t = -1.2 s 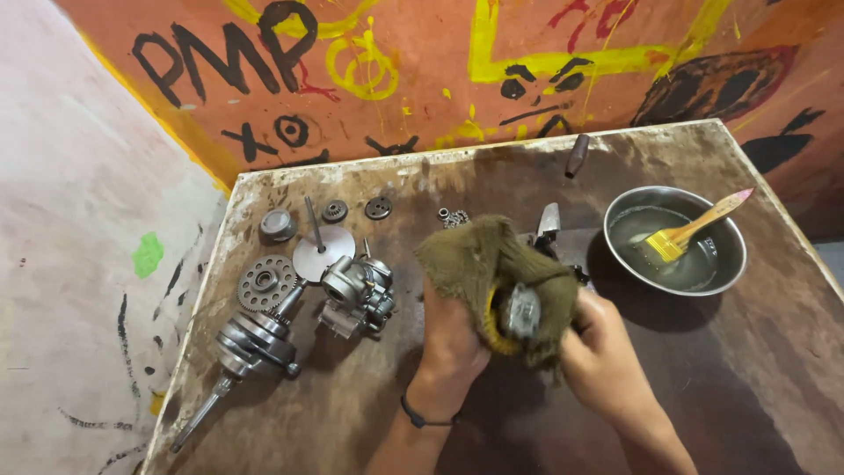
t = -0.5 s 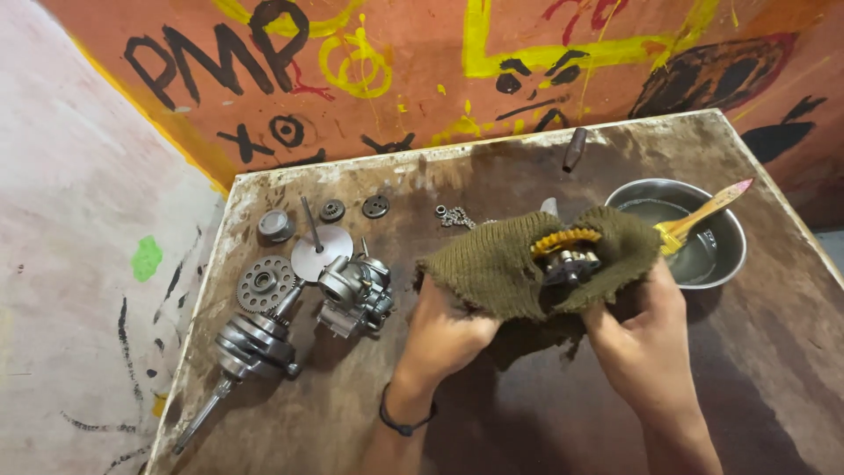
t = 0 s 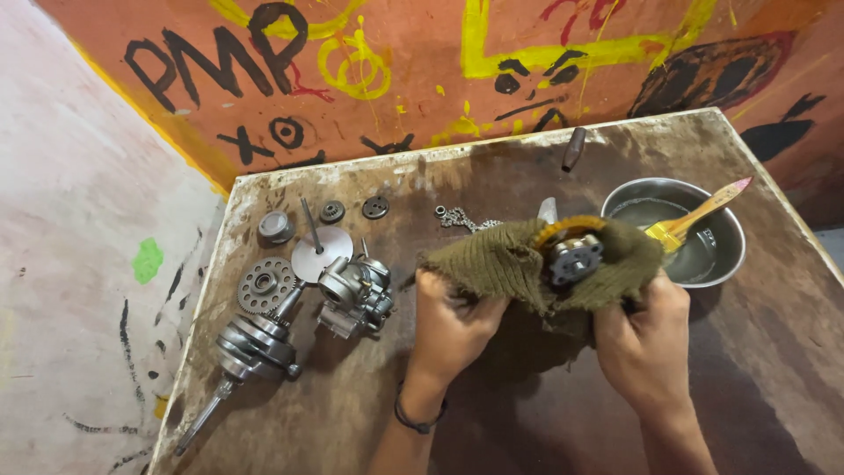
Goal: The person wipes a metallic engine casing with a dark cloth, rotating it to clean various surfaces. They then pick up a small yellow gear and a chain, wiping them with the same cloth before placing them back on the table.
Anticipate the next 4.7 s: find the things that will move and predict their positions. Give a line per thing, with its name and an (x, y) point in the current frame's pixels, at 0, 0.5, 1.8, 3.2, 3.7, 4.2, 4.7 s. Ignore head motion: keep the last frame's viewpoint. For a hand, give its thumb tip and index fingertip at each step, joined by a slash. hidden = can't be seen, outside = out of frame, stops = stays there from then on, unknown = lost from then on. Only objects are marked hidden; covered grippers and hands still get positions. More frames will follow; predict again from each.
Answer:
olive green knitted cloth: (521, 274) (521, 271) (520, 280) (512, 261) (524, 276) (527, 278) (541, 315)
metal engine part with yellow gear: (574, 253) (588, 250) (545, 265) (530, 288) hidden hidden hidden
left hand: (509, 286)/(503, 256) (538, 301)/(528, 267) (504, 283)/(506, 262) (502, 275)/(516, 249) (501, 267)/(509, 237) (488, 247)/(503, 253) (520, 268)/(509, 283)
right hand: (596, 280)/(590, 246) (596, 285)/(594, 267) (593, 294)/(575, 285) (556, 296)/(557, 261) (558, 305)/(549, 276) (519, 335)/(521, 291) (564, 300)/(571, 314)

